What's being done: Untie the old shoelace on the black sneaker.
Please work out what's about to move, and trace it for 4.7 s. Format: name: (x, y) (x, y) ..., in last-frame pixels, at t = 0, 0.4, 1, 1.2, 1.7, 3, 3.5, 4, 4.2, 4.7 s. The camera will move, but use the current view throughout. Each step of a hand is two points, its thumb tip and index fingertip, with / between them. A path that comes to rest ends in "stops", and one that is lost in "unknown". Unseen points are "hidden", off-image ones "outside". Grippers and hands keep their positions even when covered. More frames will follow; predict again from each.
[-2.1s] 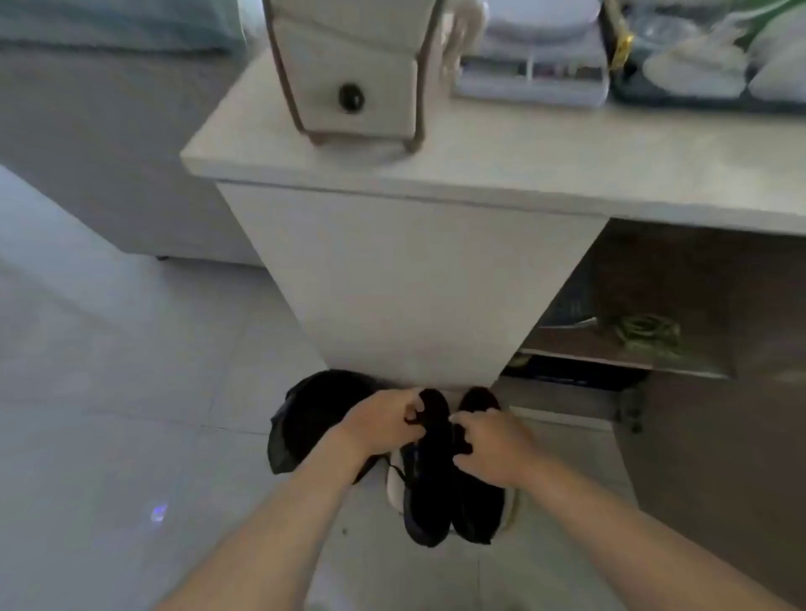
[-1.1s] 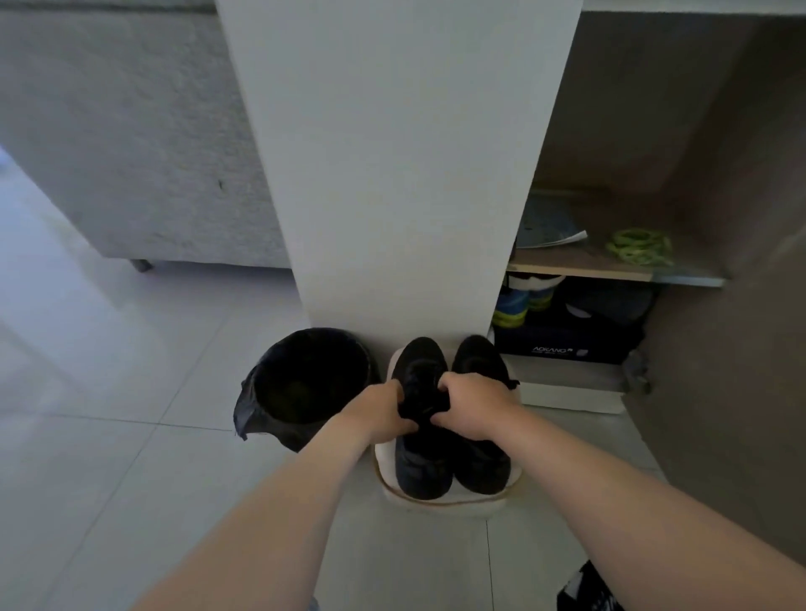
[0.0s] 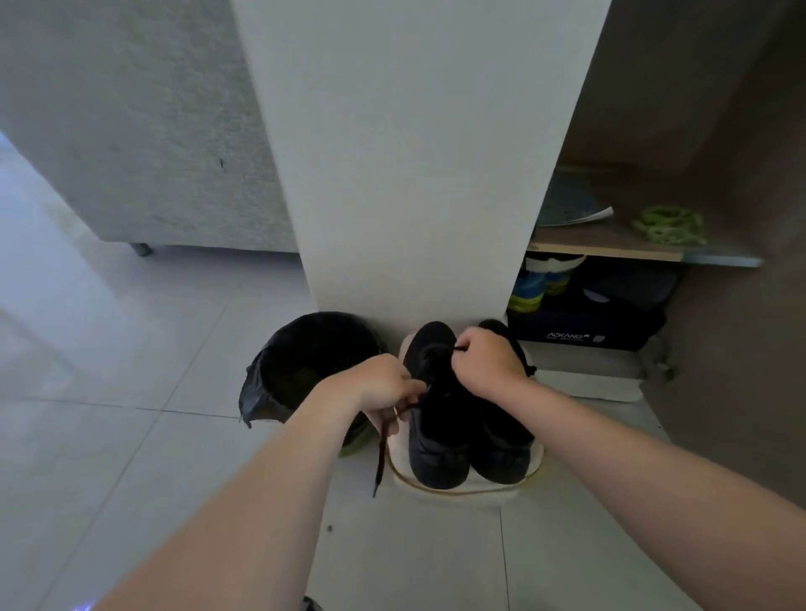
black shoelace: (426, 384) (440, 377) (435, 364) (433, 360) (433, 348) (411, 339) (407, 348) (415, 373) (419, 378) (437, 373)
left hand: (420, 385)/(412, 406) (432, 387)/(433, 381) (431, 363)/(430, 356) (430, 372)/(428, 370) (432, 341)/(427, 342) (410, 369)/(411, 368) (396, 321)/(404, 324) (359, 333)/(370, 324) (371, 331)/(395, 325) (437, 375)/(439, 373)
right hand: (461, 353)/(458, 363) (505, 347)/(507, 324) (435, 361)/(441, 368) (435, 353)/(434, 358) (435, 342)/(438, 355) (400, 349)/(406, 319) (415, 379)/(430, 367) (455, 341)/(455, 352) (469, 363)/(465, 365) (441, 385)/(435, 365)

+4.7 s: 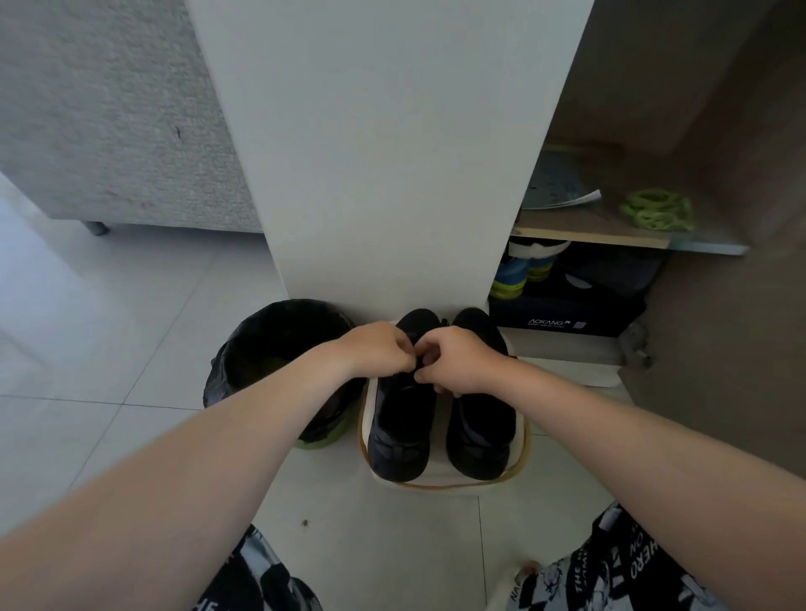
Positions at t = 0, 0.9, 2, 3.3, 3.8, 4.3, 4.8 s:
black shoelace: (414, 367) (391, 370) (406, 356) (408, 352) (413, 351) (409, 352) (421, 338)
left hand: (414, 368)/(416, 366) (358, 380)/(344, 389) (405, 345)/(394, 350) (409, 361)/(415, 346) (408, 351)/(407, 347) (402, 342)/(403, 340) (419, 342)/(409, 336)
right hand: (419, 379)/(413, 357) (423, 369)/(424, 369) (414, 366)/(419, 364) (416, 349)/(421, 360) (420, 342)/(420, 358) (413, 357)/(413, 359) (426, 327)/(428, 347)

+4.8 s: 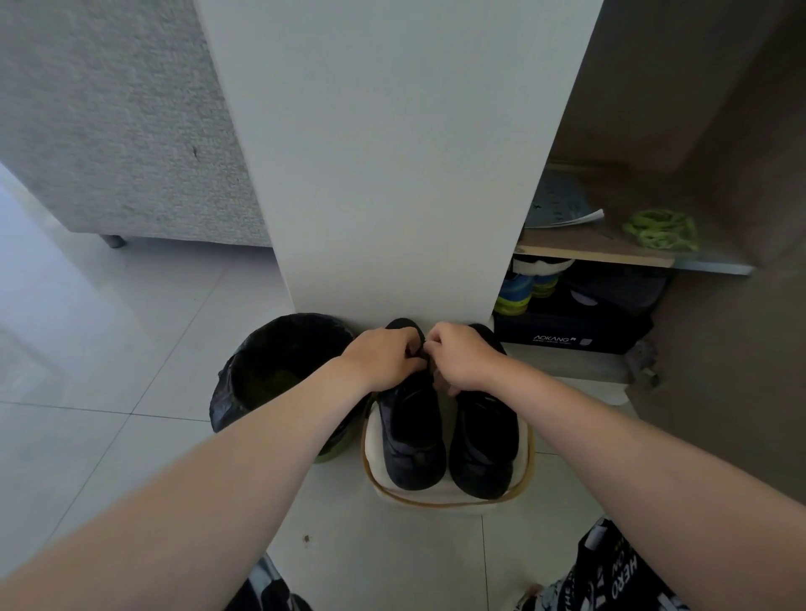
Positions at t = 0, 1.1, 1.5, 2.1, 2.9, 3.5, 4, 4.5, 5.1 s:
left hand: (423, 358)/(413, 352) (405, 345)/(405, 353) (409, 342)/(410, 353) (416, 327)/(413, 333) (401, 330)/(419, 329) (431, 381)/(415, 384) (434, 351)/(403, 362) (433, 378)/(434, 353) (428, 381)/(425, 369)
right hand: (430, 344)/(431, 363) (417, 334)/(427, 354) (419, 339)/(430, 345) (433, 341)/(432, 355) (446, 368)/(448, 374) (457, 327)/(436, 331) (424, 360)/(427, 337) (442, 359)/(441, 371) (441, 369)/(436, 374)

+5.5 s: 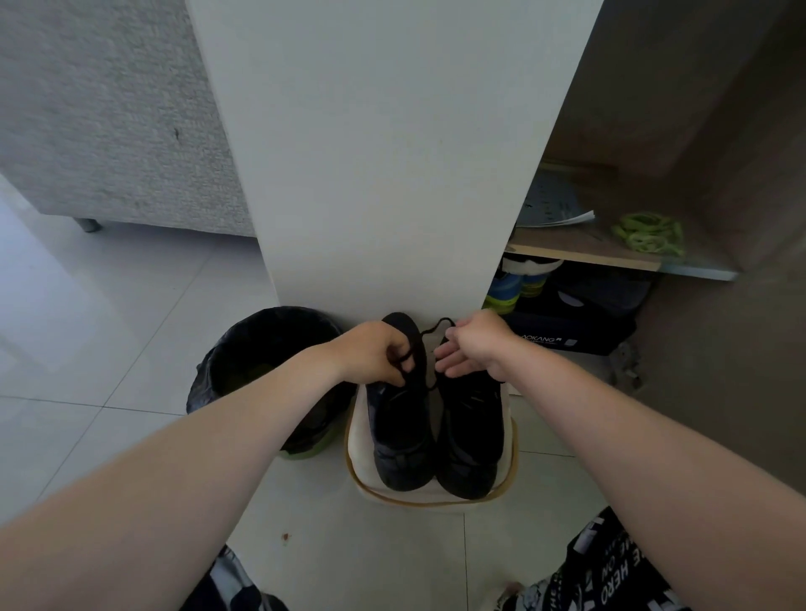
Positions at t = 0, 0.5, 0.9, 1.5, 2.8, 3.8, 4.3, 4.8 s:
black shoelace: (422, 343) (375, 361) (392, 377) (405, 369) (417, 362) (378, 371) (419, 370) (415, 370)
left hand: (402, 383)/(395, 369) (335, 337)/(323, 293) (390, 376)/(382, 381) (396, 376)/(397, 388) (405, 370)/(405, 365) (320, 381)/(319, 372) (418, 362)/(409, 369) (410, 373)/(412, 360)
right hand: (452, 333)/(449, 347) (405, 373)/(395, 359) (410, 375)/(405, 365) (413, 353)/(411, 361) (432, 369)/(411, 355) (407, 368)/(412, 368) (425, 389)/(435, 377) (419, 366)/(423, 379)

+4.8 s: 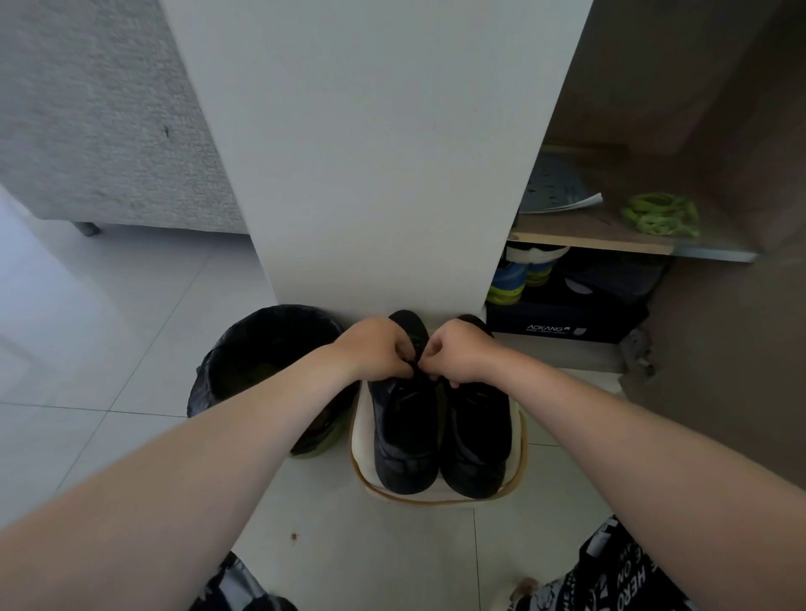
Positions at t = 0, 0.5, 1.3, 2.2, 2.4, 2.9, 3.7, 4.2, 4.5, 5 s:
black shoelace: (417, 368) (428, 359) (418, 352) (410, 341) (415, 328) (410, 316) (385, 347) (401, 334) (416, 339) (438, 313)
left hand: (412, 371)/(414, 358) (420, 363)/(430, 358) (408, 345)/(401, 357) (401, 348)/(396, 356) (394, 346)/(398, 357) (407, 295)/(390, 305) (355, 300)/(365, 270) (406, 284)/(392, 306) (414, 300)/(412, 323) (422, 370)/(413, 371)
right hand: (421, 364)/(426, 377) (441, 338)/(440, 354) (426, 336)/(428, 358) (430, 320)/(432, 338) (446, 319)/(462, 330) (429, 319)/(438, 337) (427, 332)/(434, 346) (422, 369)/(424, 372) (419, 355)/(432, 366) (468, 295)/(460, 293)

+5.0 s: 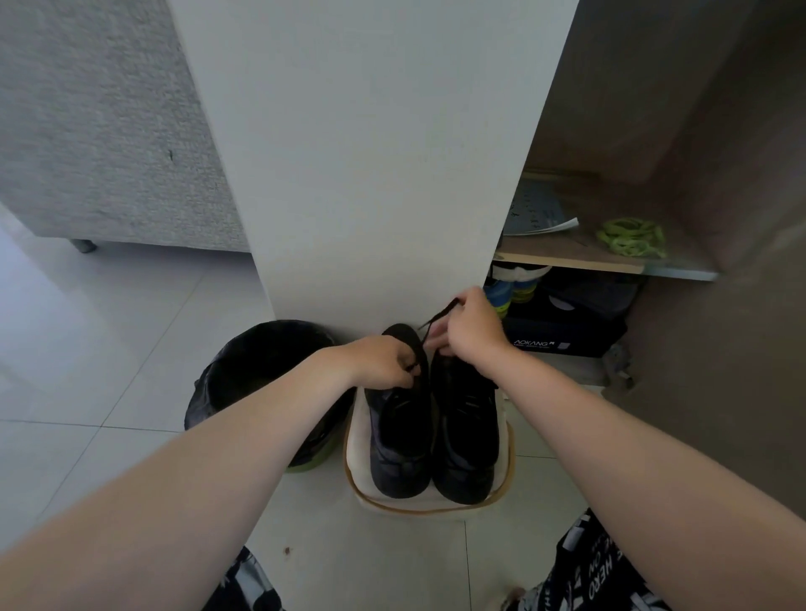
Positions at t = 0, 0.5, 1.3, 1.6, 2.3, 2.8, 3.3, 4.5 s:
black shoelace: (429, 326) (367, 356) (400, 363) (393, 340) (397, 364) stops
left hand: (415, 380)/(406, 381) (357, 316)/(354, 323) (393, 377)/(391, 378) (395, 369)/(392, 375) (399, 374)/(395, 371) (393, 377)/(391, 377) (388, 351)/(391, 358) (391, 376)/(391, 374)
right hand: (457, 310)/(450, 308) (404, 367)/(399, 357) (408, 351)/(408, 357) (404, 341)/(410, 332) (401, 364)/(390, 356) (405, 367)/(401, 350) (397, 368)/(390, 354) (396, 348)/(402, 353)

